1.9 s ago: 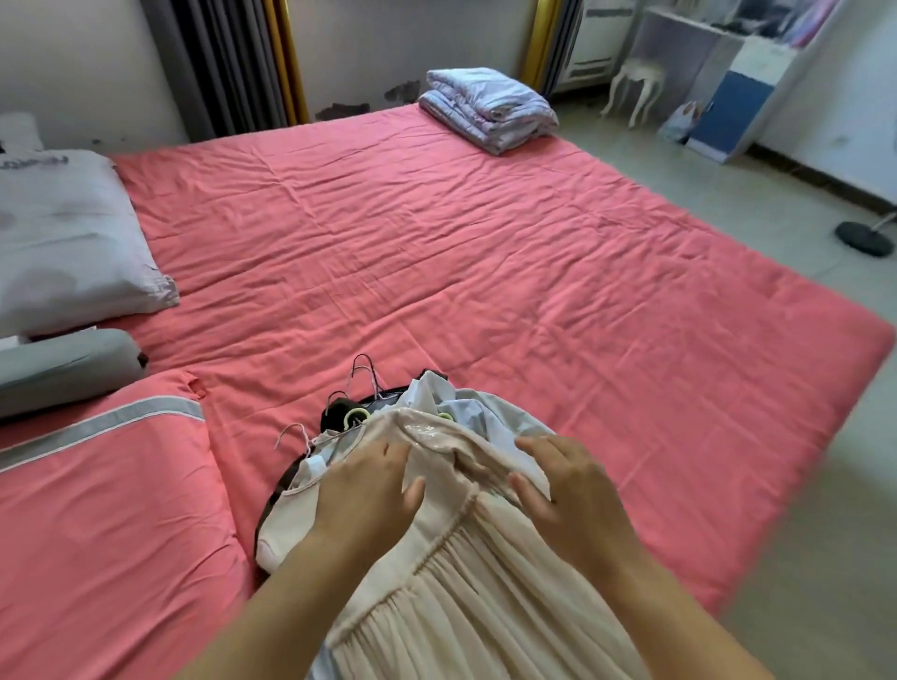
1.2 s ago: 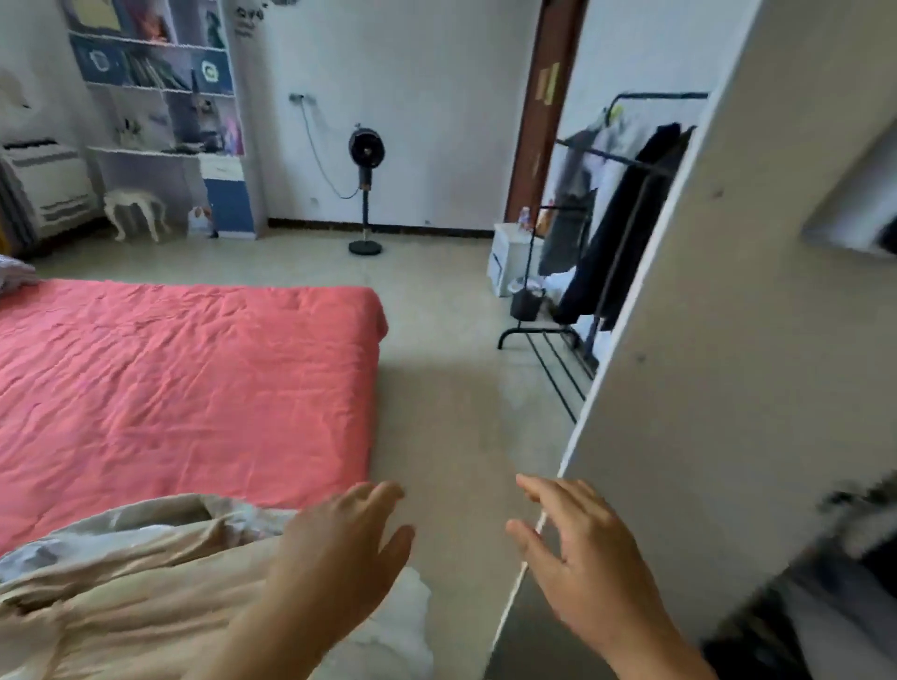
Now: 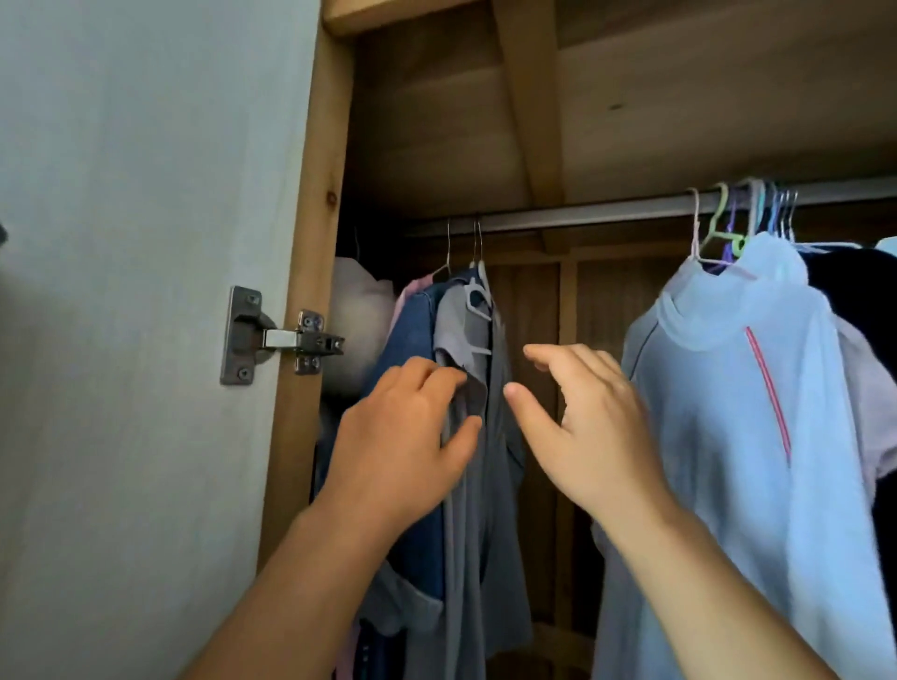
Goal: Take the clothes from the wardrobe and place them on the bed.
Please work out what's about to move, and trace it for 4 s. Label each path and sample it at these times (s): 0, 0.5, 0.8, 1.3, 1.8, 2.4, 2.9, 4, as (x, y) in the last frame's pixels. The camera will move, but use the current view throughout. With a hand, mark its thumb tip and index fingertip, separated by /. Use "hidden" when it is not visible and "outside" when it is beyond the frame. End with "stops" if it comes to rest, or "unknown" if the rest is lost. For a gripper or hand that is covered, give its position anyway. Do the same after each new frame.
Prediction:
grey hooded jacket on white hanger: (479, 505) (482, 430) (474, 424) (535, 402) (562, 388) (693, 527) outside hidden
left hand: (484, 405)/(474, 358) (462, 325)/(449, 279) (473, 335)/(454, 292) (510, 333)/(486, 274) (495, 312)/(470, 274) (570, 401)/(545, 352) (575, 586)/(539, 601) unknown
right hand: (513, 385)/(521, 349) (457, 285)/(468, 273) (445, 283)/(462, 279) (500, 315)/(530, 277) (534, 301)/(530, 280) (701, 443)/(679, 405) outside unknown

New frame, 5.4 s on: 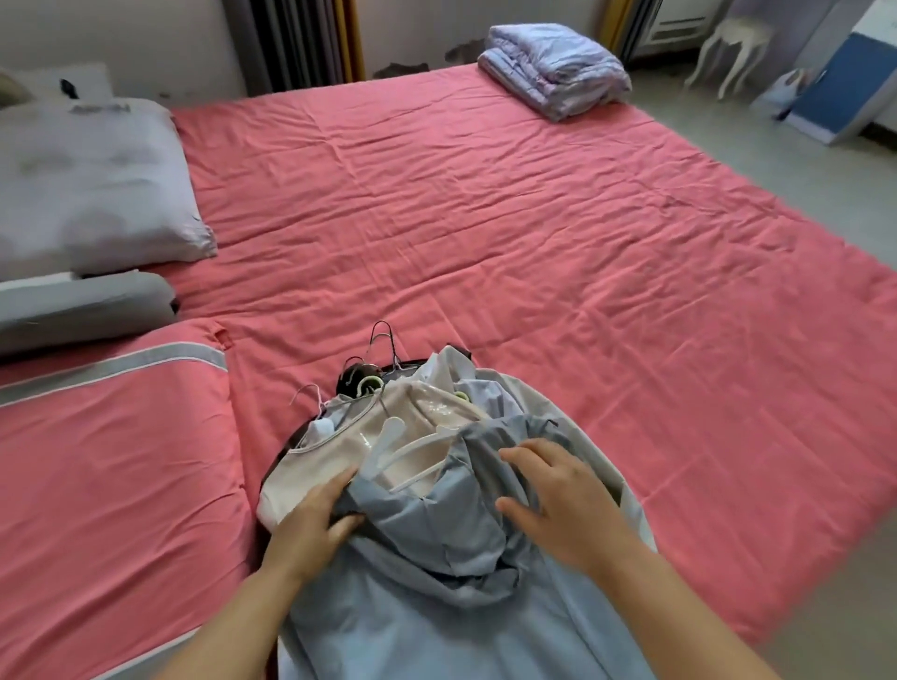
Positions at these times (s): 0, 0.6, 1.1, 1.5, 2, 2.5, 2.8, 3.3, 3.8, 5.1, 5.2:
grey hooded jacket on white hanger: (455, 589) outside stops
left hand: (360, 519)/(351, 460) (488, 573)/(488, 533) unknown
right hand: (498, 509)/(498, 462) (604, 614)/(604, 563) unknown

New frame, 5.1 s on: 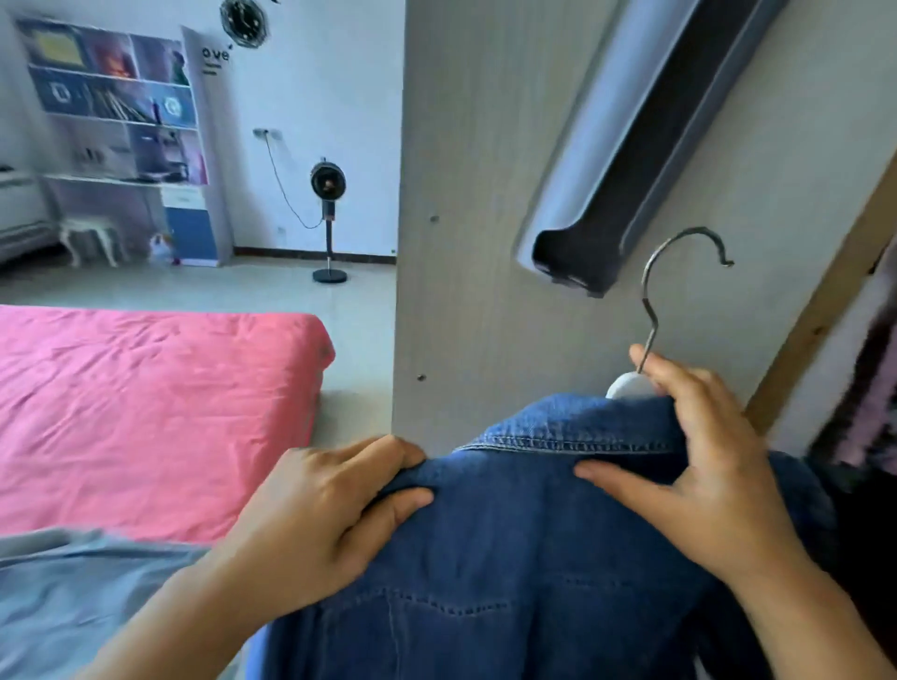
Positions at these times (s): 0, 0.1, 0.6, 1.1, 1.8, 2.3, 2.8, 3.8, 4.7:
blue denim jacket on hanger: (519, 575) (434, 593) outside outside outside stops
pink jacket with floral sleeves on hanger: (880, 373) (880, 373) (880, 373) (880, 373) (880, 373) (880, 373) (880, 373) (880, 373) outside
left hand: (432, 483)/(426, 472) (311, 520)/(314, 502) outside outside outside outside (6, 516)/(91, 458) outside outside
right hand: (581, 467)/(626, 348) (474, 490)/(514, 367) outside outside outside outside (109, 509)/(130, 487) outside outside

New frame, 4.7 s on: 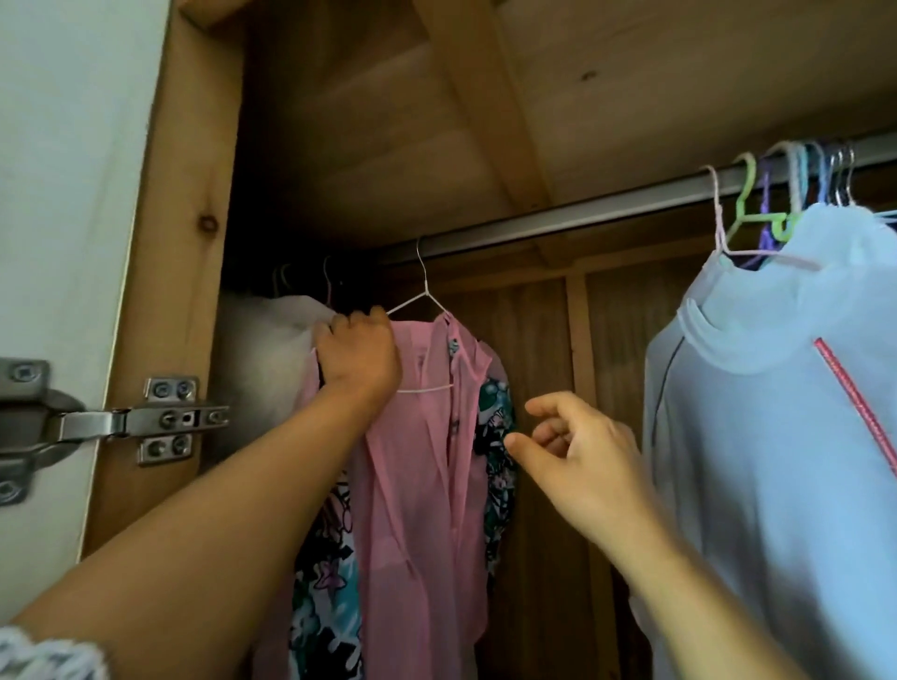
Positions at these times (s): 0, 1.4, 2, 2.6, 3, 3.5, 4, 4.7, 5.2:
pink jacket with floral sleeves on hanger: (413, 491) outside hidden hidden hidden hidden hidden hidden hidden
right hand: (503, 426)/(520, 390) outside unknown

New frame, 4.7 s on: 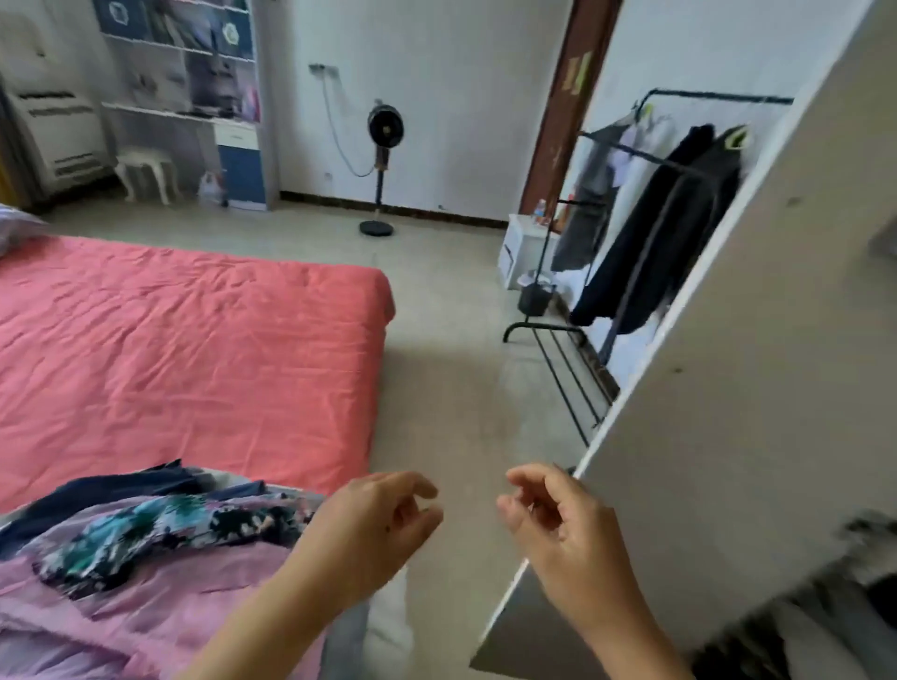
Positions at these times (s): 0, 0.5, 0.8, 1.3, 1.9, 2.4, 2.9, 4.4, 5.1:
left hand: (441, 511)/(442, 496) outside unknown
right hand: (497, 506)/(499, 489) outside unknown

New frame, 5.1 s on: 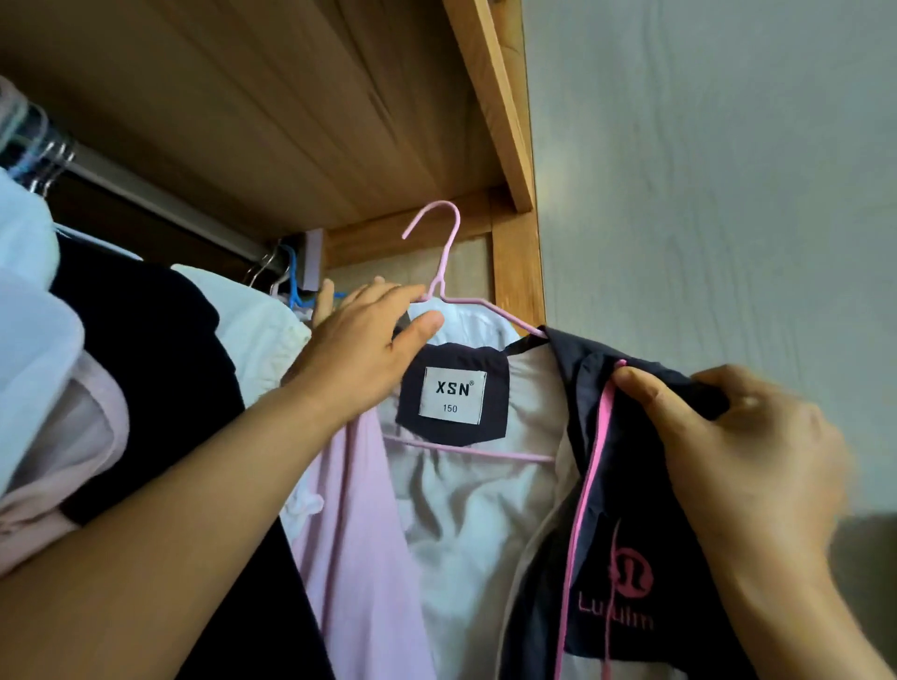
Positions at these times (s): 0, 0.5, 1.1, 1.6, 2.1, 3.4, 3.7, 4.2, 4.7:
navy and white jacket with pink zipper on hanger: (547, 540) outside outside hidden hidden hidden hidden hidden hidden
left hand: (441, 302)/(429, 280) (531, 362)/(505, 373) outside unknown
right hand: (619, 360)/(660, 391) (772, 552)/(755, 496) outside unknown

